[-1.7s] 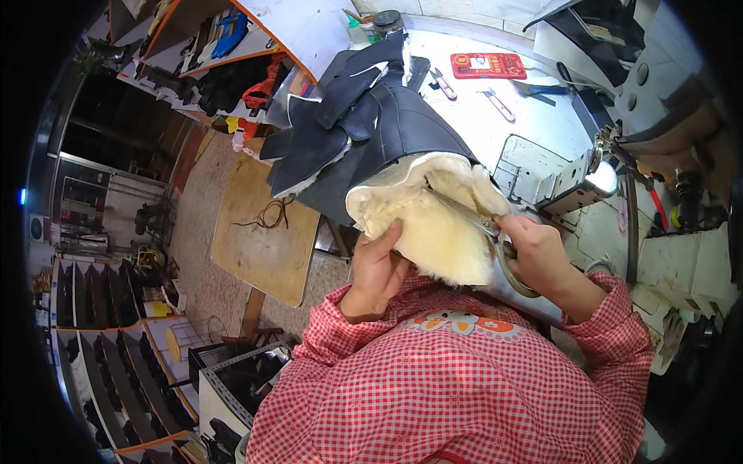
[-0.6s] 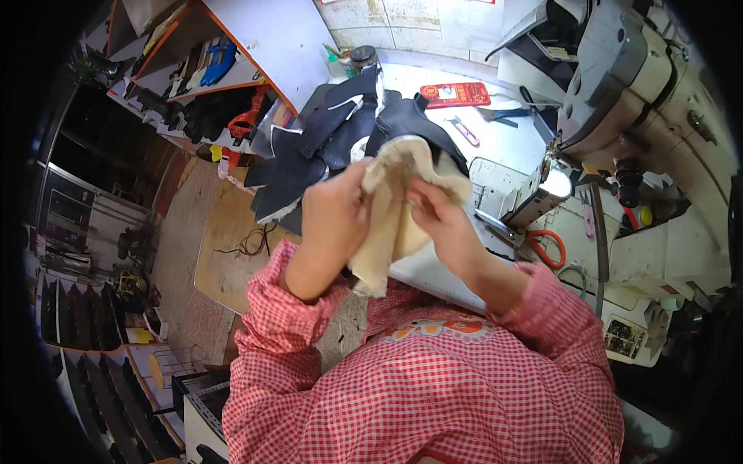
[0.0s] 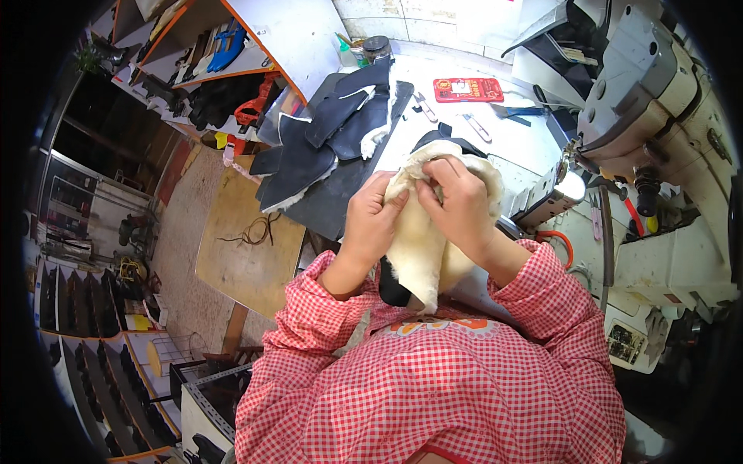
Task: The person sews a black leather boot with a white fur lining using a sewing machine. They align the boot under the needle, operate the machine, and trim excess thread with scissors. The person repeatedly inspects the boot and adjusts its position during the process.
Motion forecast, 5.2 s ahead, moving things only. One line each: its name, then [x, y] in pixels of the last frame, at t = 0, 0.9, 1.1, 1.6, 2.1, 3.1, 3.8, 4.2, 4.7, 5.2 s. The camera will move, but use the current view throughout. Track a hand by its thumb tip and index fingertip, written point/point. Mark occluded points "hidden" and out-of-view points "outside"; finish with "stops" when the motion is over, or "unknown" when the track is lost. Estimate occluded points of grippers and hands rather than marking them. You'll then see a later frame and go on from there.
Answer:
black leather boot with white fur lining: [432, 209] [416, 202] [415, 198] [408, 192] [400, 271] [427, 256] [434, 276] [433, 288] [437, 296] [432, 291]
left hand: [405, 189]/[407, 183] [380, 177]/[384, 175] [380, 176]/[385, 174] [449, 256]/[438, 202] [408, 253]/[410, 228] [397, 309]/[401, 309] [398, 320]/[406, 310] [401, 351]/[409, 346] [397, 354]/[389, 350] [396, 358]/[390, 355]
right hand: [421, 183]/[426, 171] [410, 204]/[398, 188] [406, 199]/[401, 185] [442, 180]/[430, 171] [419, 241]/[416, 241] [444, 306]/[435, 287] [433, 329]/[440, 321] [471, 380]/[449, 341] [470, 380]/[460, 359] [457, 365]/[431, 346]

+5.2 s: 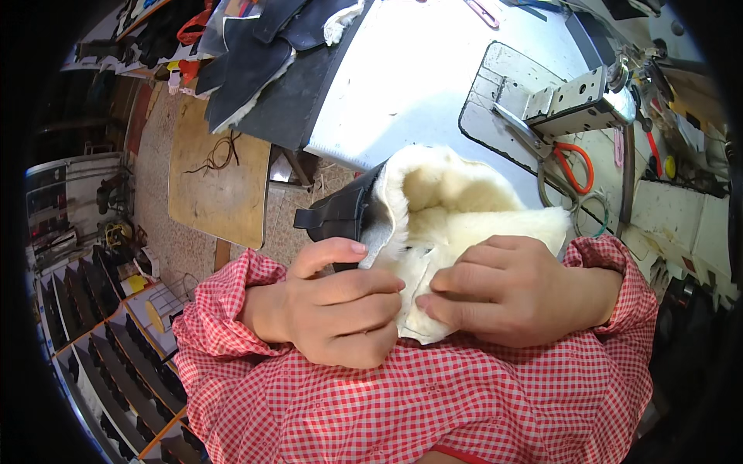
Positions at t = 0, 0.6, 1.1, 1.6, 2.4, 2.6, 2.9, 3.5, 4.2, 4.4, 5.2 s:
black leather boot with white fur lining: [432, 223] [440, 225] [447, 192] [401, 187] [456, 199] [475, 206] [564, 235] [528, 259] [553, 174] [555, 159] [550, 134]
left hand: [385, 325]/[376, 324] [384, 305]/[392, 294] [389, 283]/[397, 275] [411, 163]/[419, 121] [477, 164]/[498, 127] [481, 204]/[499, 169] [483, 314]/[477, 320] [487, 280]/[510, 269] [575, 110]/[579, 83] [576, 98]/[579, 75] [567, 58]/[583, 58]
right hand: [465, 323]/[432, 304] [470, 319]/[438, 310] [446, 277]/[427, 262] [432, 167]/[417, 155] [500, 179]/[491, 162] [509, 207]/[509, 192] [512, 323]/[524, 322] [536, 295]/[558, 272] [603, 137]/[609, 122] [603, 125]/[607, 111] [618, 107]/[623, 105]

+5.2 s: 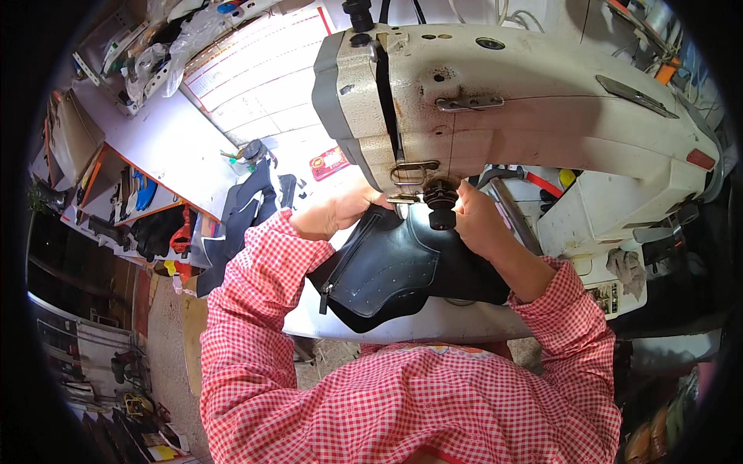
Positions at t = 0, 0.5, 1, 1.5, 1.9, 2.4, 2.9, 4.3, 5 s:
left hand: [392, 206]/[409, 192] [401, 226]/[395, 223] [410, 223]/[409, 219] [408, 227]/[410, 220] [406, 226]/[411, 223] [406, 234]/[414, 224] [402, 228]/[410, 222] [395, 210]/[405, 209] [397, 201]/[413, 191]
right hand: [438, 210]/[448, 202] [436, 211]/[439, 195] [415, 245]/[423, 235] [475, 269]/[474, 250] [706, 107]/[704, 106] [715, 130]/[714, 122] [723, 180]/[729, 172] [445, 234]/[446, 224] [444, 235]/[449, 229]

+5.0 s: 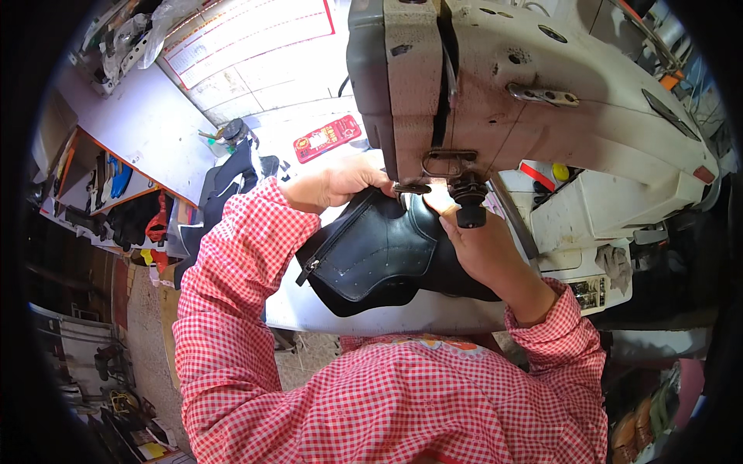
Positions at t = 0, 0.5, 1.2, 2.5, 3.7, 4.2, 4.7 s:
black leather boot with white fur lining: [397, 253] [394, 250] [405, 242] [387, 314] [375, 276] [391, 298] [395, 302]
pink thread snips: [494, 204] [494, 204] [494, 204] [494, 204] [494, 204] [496, 206] [495, 223]
left hand: [395, 188]/[411, 178] [396, 184]/[410, 178] [400, 176]/[416, 161] [367, 302]/[367, 285] [352, 314]/[360, 308] [369, 271]/[377, 251] [381, 286]/[376, 273]
right hand: [444, 225]/[449, 219] [446, 218]/[446, 210] [581, 252]/[601, 211] [588, 250]/[590, 237] [480, 260]/[476, 249] [494, 227]/[495, 215] [489, 239]/[490, 227]

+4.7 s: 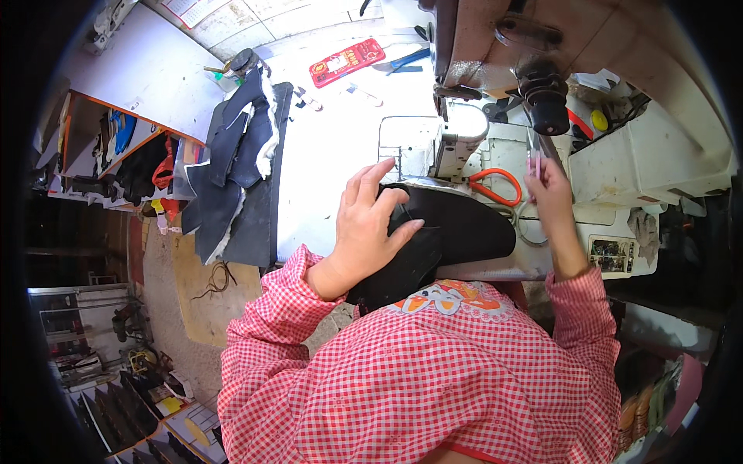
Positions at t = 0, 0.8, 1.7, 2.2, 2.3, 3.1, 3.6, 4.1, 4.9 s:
black leather boot with white fur lining: [424, 238] [421, 238] [413, 239] [413, 239] [413, 239] [415, 225] [421, 241] [409, 230] [414, 243]
pink thread snips: [535, 160] [456, 208] [429, 213] [441, 208] [450, 197] [458, 223] [497, 193] [512, 196] [512, 196]
left hand: [407, 219]/[402, 203] [403, 227]/[398, 212] [378, 209]/[382, 211] [381, 209]/[388, 202] [382, 199]/[385, 189] [397, 262]/[407, 255] [397, 275]/[400, 281] [396, 275]/[399, 276] [398, 298]/[401, 295]
right hand: [526, 178]/[527, 164] [453, 214]/[440, 206] [421, 223]/[430, 194] [439, 214]/[454, 200] [444, 205]/[458, 191] [451, 214]/[455, 233] [496, 198]/[502, 185] [436, 264]/[419, 248] [444, 291]/[446, 287]

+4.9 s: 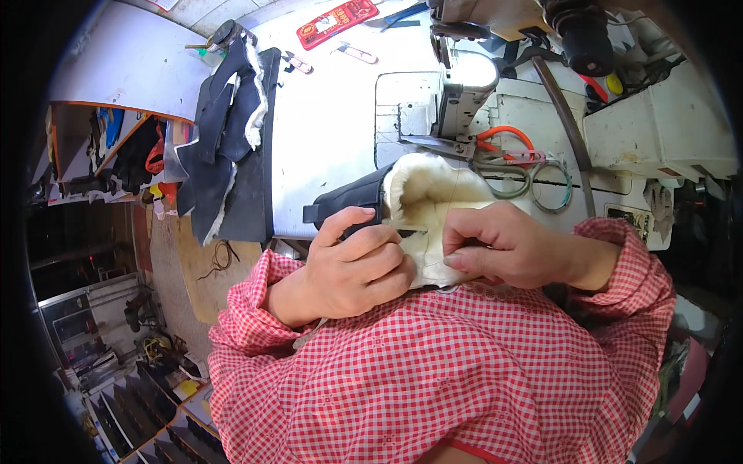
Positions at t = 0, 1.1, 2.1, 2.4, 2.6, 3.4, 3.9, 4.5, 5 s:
black leather boot with white fur lining: [416, 211] [425, 206] [428, 230] [421, 224] [427, 200] [444, 203] [436, 213] [452, 164] [448, 153]
left hand: [400, 273]/[403, 271] [408, 276]/[407, 270] [400, 289]/[399, 281] [410, 233]/[412, 208] [412, 135]/[417, 116] [398, 140]/[395, 137] [351, 105]/[350, 70] [429, 77]/[443, 77] [429, 66]/[441, 65]
right hand: [451, 266]/[453, 262] [441, 266]/[446, 264] [585, 184]/[586, 136] [464, 258]/[443, 204] [454, 161]/[431, 151] [454, 172]/[434, 156] [458, 191]/[437, 173] [490, 104]/[502, 69] [475, 86]/[478, 52]

